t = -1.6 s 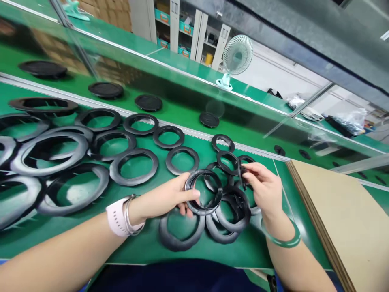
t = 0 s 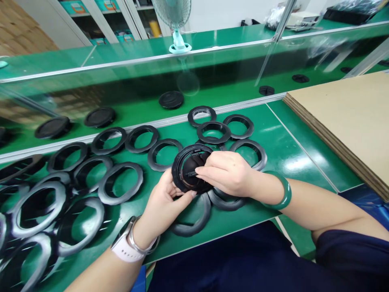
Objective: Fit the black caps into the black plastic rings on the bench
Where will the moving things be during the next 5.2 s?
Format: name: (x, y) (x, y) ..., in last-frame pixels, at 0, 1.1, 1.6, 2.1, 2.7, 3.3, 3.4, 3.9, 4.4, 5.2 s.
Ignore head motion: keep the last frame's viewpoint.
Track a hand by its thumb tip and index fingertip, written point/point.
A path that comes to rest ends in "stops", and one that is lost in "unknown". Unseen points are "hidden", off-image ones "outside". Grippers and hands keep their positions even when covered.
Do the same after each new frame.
black plastic ring: (193, 170) (195, 171) (201, 175) (200, 176) (199, 180) (198, 185) (198, 185) (211, 87) (195, 91) (195, 91)
black round cap: (194, 171) (195, 171) (190, 179) (191, 182) (194, 184) (194, 190) (194, 190) (210, 86) (195, 89) (195, 89)
black plastic ring: (165, 154) (165, 154) (165, 154) (165, 154) (165, 154) (165, 154) (165, 154) (163, 168) (167, 158) (174, 155)
black round cap: (266, 90) (266, 90) (266, 90) (266, 90) (266, 90) (266, 90) (266, 90) (266, 90) (247, 91) (246, 90)
left hand: (196, 190)/(187, 167) (197, 192)/(187, 168) (198, 198)/(189, 177) (201, 206)/(189, 178) (199, 200)/(185, 170) (189, 188)/(187, 177) (189, 189)/(186, 175) (172, 164)/(167, 166) (170, 163)/(170, 160) (172, 165)/(169, 160)
right hand: (202, 174)/(201, 174) (201, 175)/(200, 176) (201, 183)/(187, 176) (198, 184)/(187, 179) (197, 167)/(202, 161) (194, 190)/(195, 171) (194, 190)/(195, 171) (213, 82)/(210, 82) (241, 90)/(242, 89) (248, 85)/(248, 89)

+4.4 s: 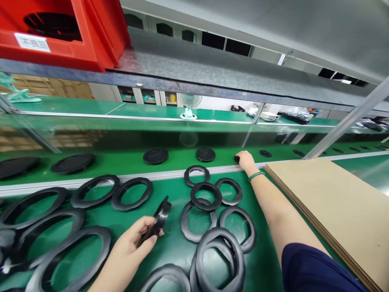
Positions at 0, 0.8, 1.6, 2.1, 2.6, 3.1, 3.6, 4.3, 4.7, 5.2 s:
black plastic ring: (157, 222) (165, 218) (183, 248) (185, 244) (185, 247) (187, 250) (184, 248) (176, 254) (175, 246) (223, 151)
black round cap: (238, 158) (237, 158) (183, 251) (182, 255) (182, 255) (184, 258) (182, 255) (177, 261) (177, 250) (224, 151)
left hand: (161, 233)/(161, 227) (163, 235)/(160, 227) (186, 285)/(181, 240) (185, 279)/(177, 241) (184, 285)/(177, 244) (185, 284)/(176, 253) (183, 283)/(171, 235) (171, 258)/(167, 238) unknown
right hand: (233, 157)/(234, 155) (238, 155)/(239, 157) (192, 246)/(186, 243) (192, 256)/(185, 252) (188, 257)/(186, 251) (194, 255)/(181, 238) (194, 229)/(191, 224) (173, 274)/(186, 237) (173, 265)/(186, 231) (227, 159)/(226, 153)

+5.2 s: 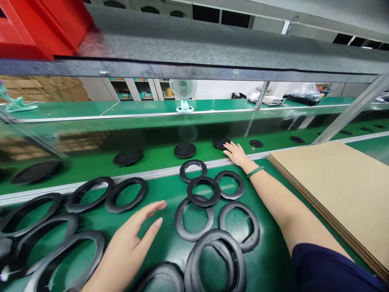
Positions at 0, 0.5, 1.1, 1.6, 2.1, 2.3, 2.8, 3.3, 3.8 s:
black plastic ring: (193, 170) (174, 172) (159, 200) (183, 225) (183, 229) (184, 231) (183, 231) (186, 232) (180, 233)
black round cap: (256, 144) (253, 141) (245, 147) (208, 177) outside outside (150, 276) (156, 275) (145, 283)
left hand: (163, 219)/(163, 204) (175, 179)/(172, 176) (145, 209)/(150, 210) (178, 261)/(170, 240) (182, 267)/(172, 231) (183, 268)/(175, 230) (182, 266)/(174, 231) (184, 266)/(174, 243) (182, 269)/(168, 239)
right hand: (225, 151)/(224, 145) (256, 144)/(256, 139) (247, 147)/(248, 147) (223, 165)/(224, 165) (181, 252)/(173, 252) (182, 252)/(175, 250) (185, 250)/(175, 248) (182, 246)/(180, 240) (186, 227)/(185, 211)

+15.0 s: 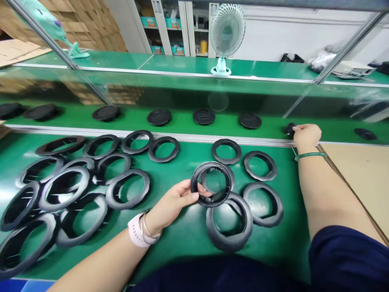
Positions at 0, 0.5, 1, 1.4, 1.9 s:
black plastic ring: (211, 184) (205, 187) (207, 190) stops
black round cap: (291, 130) (209, 188) (207, 190) stops
left hand: (200, 195)/(203, 190) (207, 209)/(200, 189) (206, 211)/(201, 191) (207, 213)/(200, 194) (205, 214)/(197, 198)
right hand: (293, 125)/(294, 130) (217, 197)/(212, 193) (216, 198)/(209, 195) (214, 197)/(210, 195) (216, 200)/(205, 186)

